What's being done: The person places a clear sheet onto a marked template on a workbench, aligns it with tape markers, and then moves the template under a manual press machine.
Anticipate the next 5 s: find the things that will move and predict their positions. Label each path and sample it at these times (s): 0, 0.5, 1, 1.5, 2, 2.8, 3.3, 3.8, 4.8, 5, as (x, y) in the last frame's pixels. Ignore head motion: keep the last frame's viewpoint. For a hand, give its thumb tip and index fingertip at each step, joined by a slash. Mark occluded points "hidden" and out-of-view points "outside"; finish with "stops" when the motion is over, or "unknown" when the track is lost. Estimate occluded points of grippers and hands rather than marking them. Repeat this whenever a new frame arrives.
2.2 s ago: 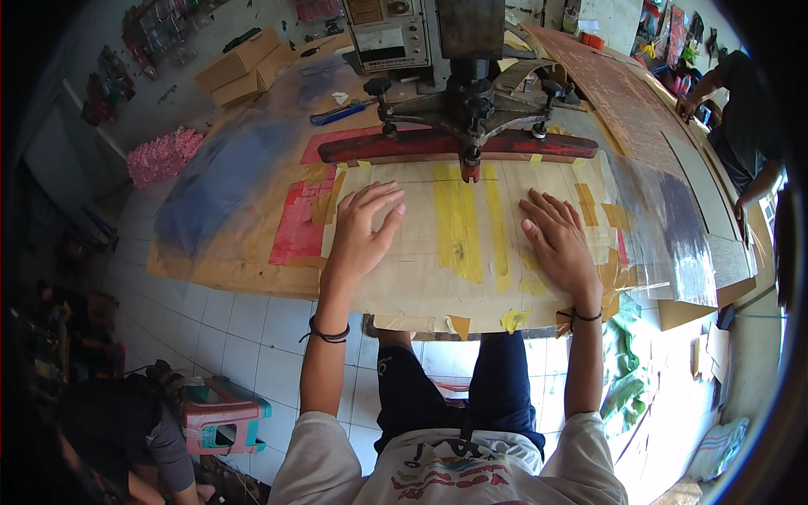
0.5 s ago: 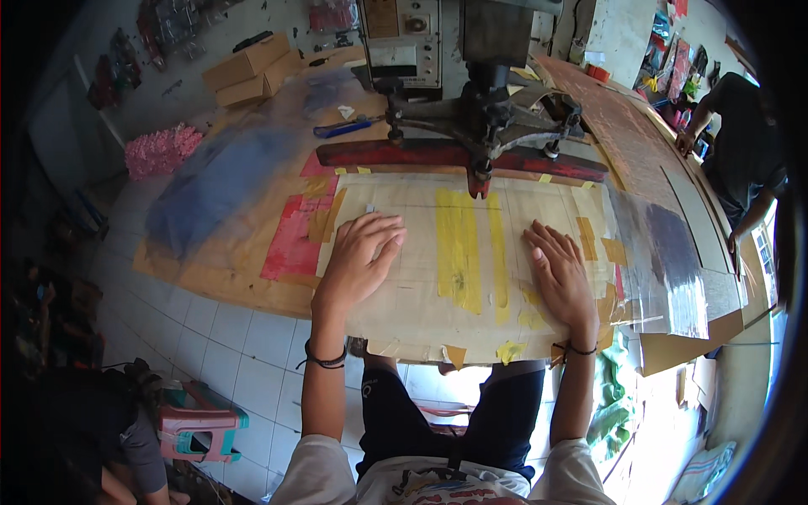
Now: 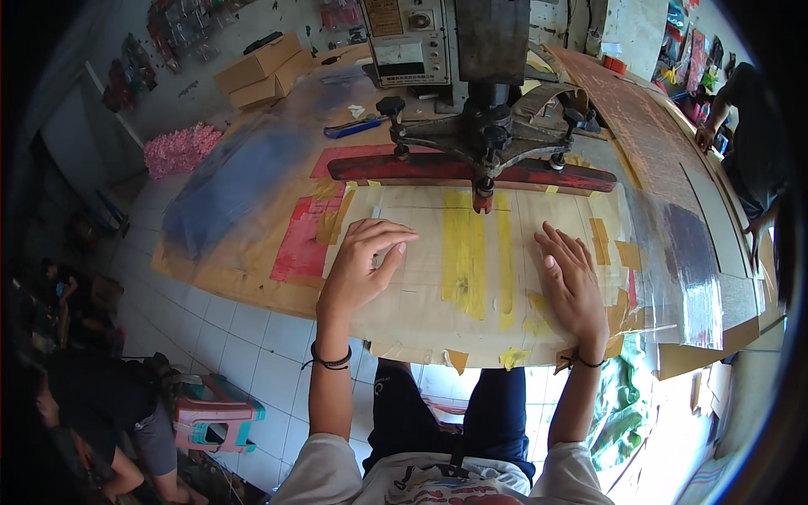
left hand: (401, 246)/(412, 237) (390, 231)/(400, 226) (354, 322)/(346, 293) (353, 320)/(336, 296) stops

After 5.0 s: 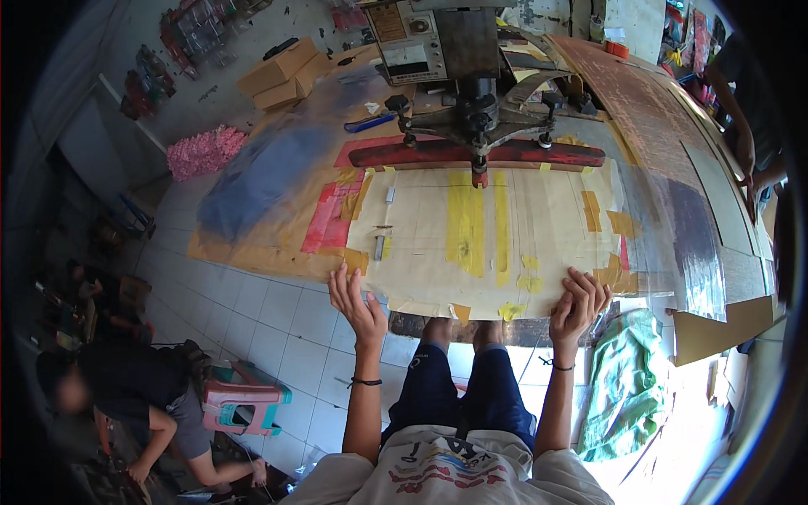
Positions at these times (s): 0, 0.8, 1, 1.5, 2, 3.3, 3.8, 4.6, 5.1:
clear plastic sheet: hidden hidden hidden hidden hidden (496, 291) (491, 270) (501, 261) (498, 273)
left hand: (372, 291)/(355, 268) (369, 291)/(350, 268) (368, 292)/(351, 269) (368, 292)/(351, 269) (371, 290)/(355, 267) (422, 281)/(420, 262) (450, 232)/(442, 211) (428, 208)/(439, 202) (437, 231)/(445, 210)
right hand: (569, 292)/(566, 282) (565, 293)/(563, 285) (566, 293)/(563, 286) (567, 293)/(564, 284) (572, 289)/(568, 281) (548, 267)/(550, 237) (552, 234)/(560, 214) (574, 212)/(573, 208) (577, 205)/(574, 202)

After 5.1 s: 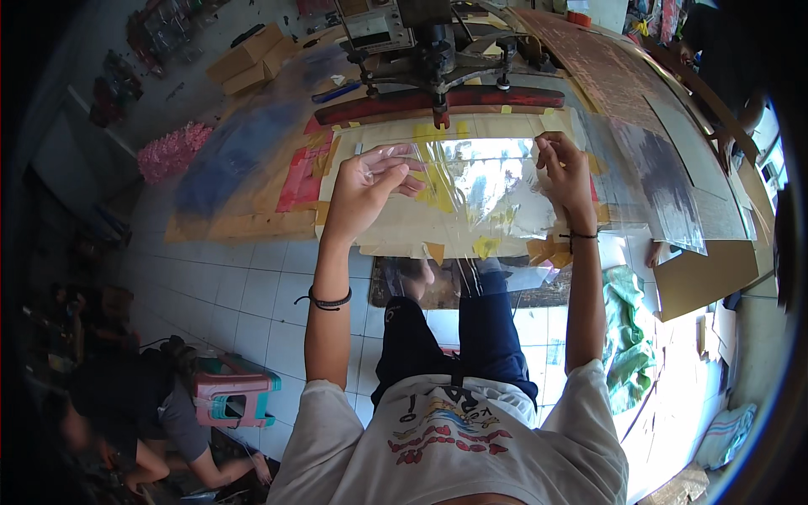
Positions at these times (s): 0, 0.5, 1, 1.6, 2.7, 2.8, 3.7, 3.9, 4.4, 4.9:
clear plastic sheet: (470, 208) (367, 181) (276, 210) (300, 236) (291, 248) (291, 242) (388, 244) (413, 233) (467, 248) (453, 246)
left hand: (406, 166)/(412, 149) (287, 149)/(296, 135) (225, 211)/(221, 201) (265, 269)/(261, 260) (220, 276)/(238, 285) (225, 277)/(244, 285) (319, 303)/(322, 258) (336, 288)/(351, 240) (422, 268)/(460, 252) (445, 269)/(472, 257)
right hand: (540, 143)/(537, 142) (538, 143)/(533, 147) (536, 146)/(532, 148) (494, 156)/(490, 153) (363, 188)/(378, 202) (376, 191)/(390, 207) (427, 163)/(417, 171) (492, 146)/(482, 150) (490, 225)/(484, 195) (480, 221)/(473, 193)

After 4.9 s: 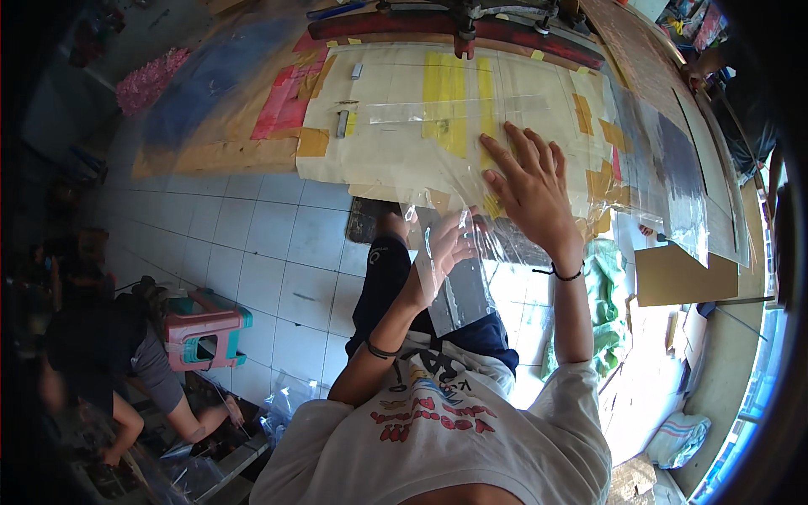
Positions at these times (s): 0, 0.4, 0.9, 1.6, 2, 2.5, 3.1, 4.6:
clear plastic sheet: (457, 196) (455, 197) (462, 206) (445, 164) (446, 174) (442, 177) (455, 160) (420, 186)
left hand: (446, 222)/(475, 210) (470, 225)/(480, 227) (485, 255)/(495, 242) (466, 251)/(485, 258) (462, 395)/(460, 376) (482, 430)/(490, 384) (450, 281)/(449, 260) (308, 247)/(337, 243)
right hand: (492, 172)/(488, 139) (483, 188)/(475, 157) (482, 184)/(448, 154) (460, 102)/(431, 79) (447, 98)/(428, 88) (445, 106)/(439, 105) (449, 116)/(444, 121) (498, 362)/(485, 363)

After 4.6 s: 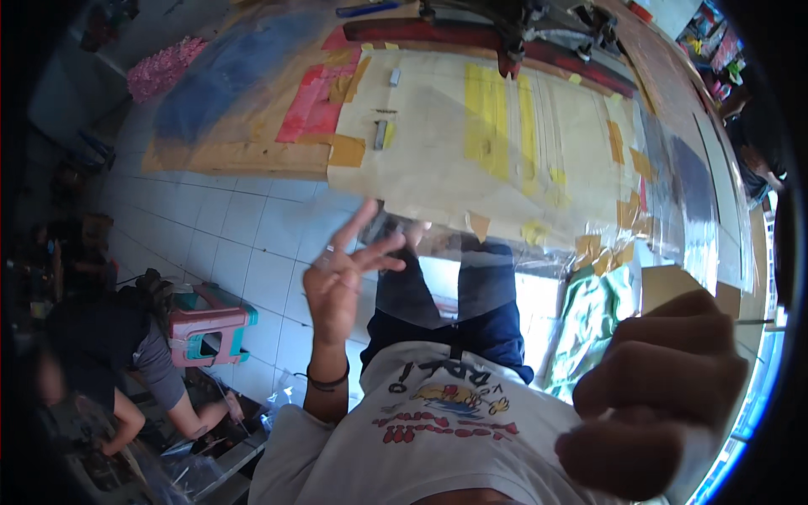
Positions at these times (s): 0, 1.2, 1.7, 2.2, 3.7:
clear plastic sheet: (461, 208) (233, 131) (170, 35) (235, 62) (235, 62)
left hand: (350, 270)/(376, 264) (192, 161)/(215, 157) (143, 51)/(153, 55) (168, 110)/(170, 109) (259, 75)/(253, 78)
right hand: (552, 399)/(540, 400) (613, 238)/(602, 232) (605, 149)/(607, 171) stops

